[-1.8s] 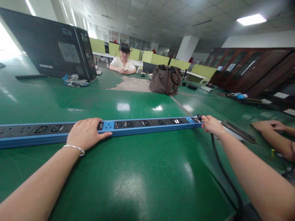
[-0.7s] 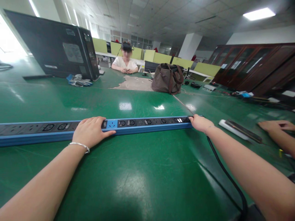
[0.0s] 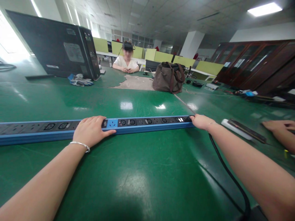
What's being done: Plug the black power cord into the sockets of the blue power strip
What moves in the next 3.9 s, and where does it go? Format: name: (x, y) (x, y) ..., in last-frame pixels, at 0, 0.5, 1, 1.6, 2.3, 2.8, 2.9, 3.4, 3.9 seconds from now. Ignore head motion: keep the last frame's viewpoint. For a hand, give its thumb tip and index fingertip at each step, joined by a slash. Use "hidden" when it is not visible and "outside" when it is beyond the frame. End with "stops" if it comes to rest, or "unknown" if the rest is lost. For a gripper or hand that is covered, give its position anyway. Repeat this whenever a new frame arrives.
black power cord with plug: (189, 118) (190, 118) (190, 118) (190, 118) (190, 118) (196, 112) (193, 112) (174, 118) (171, 120)
right hand: (189, 118)/(192, 122) (190, 118)/(190, 122) (190, 117)/(193, 122) (191, 117)/(196, 122) (191, 118)/(196, 121) (198, 111)/(197, 117) (194, 111)/(194, 119) (176, 115)/(178, 122) (172, 117)/(176, 122)

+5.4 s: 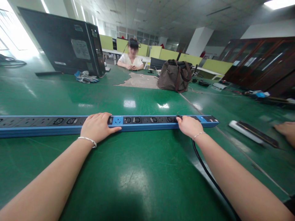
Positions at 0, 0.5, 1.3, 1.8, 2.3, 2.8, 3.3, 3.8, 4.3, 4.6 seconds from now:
black power cord with plug: (178, 118) (183, 116) (162, 122) (148, 118) (147, 117) (144, 119) (147, 118) stops
right hand: (178, 118)/(182, 122) (184, 114)/(184, 121) (163, 118)/(166, 128) (149, 115)/(152, 124) (146, 115)/(151, 119) (145, 117)/(150, 120) (144, 117)/(149, 124) (151, 126)/(145, 117) (147, 122)/(145, 119) (147, 121)/(146, 117)

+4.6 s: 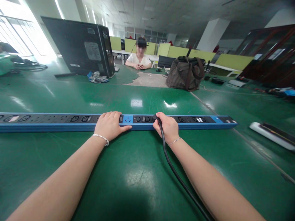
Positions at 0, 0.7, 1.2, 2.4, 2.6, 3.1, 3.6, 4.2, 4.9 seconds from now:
black power cord with plug: (157, 118) (157, 119) (160, 113) (127, 118) (127, 120) (127, 120) (127, 120) (128, 120) (140, 111)
right hand: (157, 121)/(156, 117) (156, 121)/(153, 115) (162, 115)/(158, 107) (129, 120)/(125, 113) (129, 122)/(124, 114) (128, 122)/(124, 115) (127, 123)/(125, 114) (129, 121)/(125, 113) (136, 112)/(137, 106)

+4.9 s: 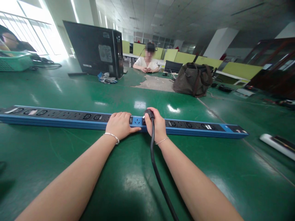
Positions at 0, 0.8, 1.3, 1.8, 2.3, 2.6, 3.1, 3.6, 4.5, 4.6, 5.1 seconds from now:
black power cord with plug: (150, 114) (169, 120) (165, 120) (166, 122) (165, 123) (165, 122) (165, 122) (167, 121) (204, 122) (202, 122) (201, 123)
right hand: (146, 114)/(147, 109) (168, 118)/(168, 118) (163, 119)/(164, 119) (165, 121)/(164, 123) (164, 122)/(164, 124) (164, 123)/(164, 124) (164, 122)/(164, 121) (167, 121)/(163, 118) (206, 119)/(206, 120) (204, 120)/(204, 121) (200, 123)/(200, 122)

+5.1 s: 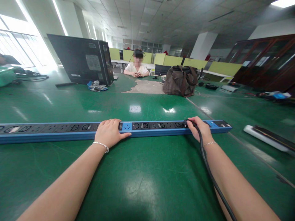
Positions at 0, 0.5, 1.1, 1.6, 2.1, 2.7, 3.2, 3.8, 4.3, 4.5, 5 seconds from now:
black power cord with plug: (188, 122) (189, 124) (189, 123) (187, 123) (188, 124) (197, 121) (203, 121) (209, 121) (206, 123) stops
right hand: (188, 121)/(188, 121) (187, 124)/(187, 123) (193, 124)/(187, 123) (188, 123)/(188, 123) (188, 124)/(190, 122) (198, 121)/(195, 127) unknown

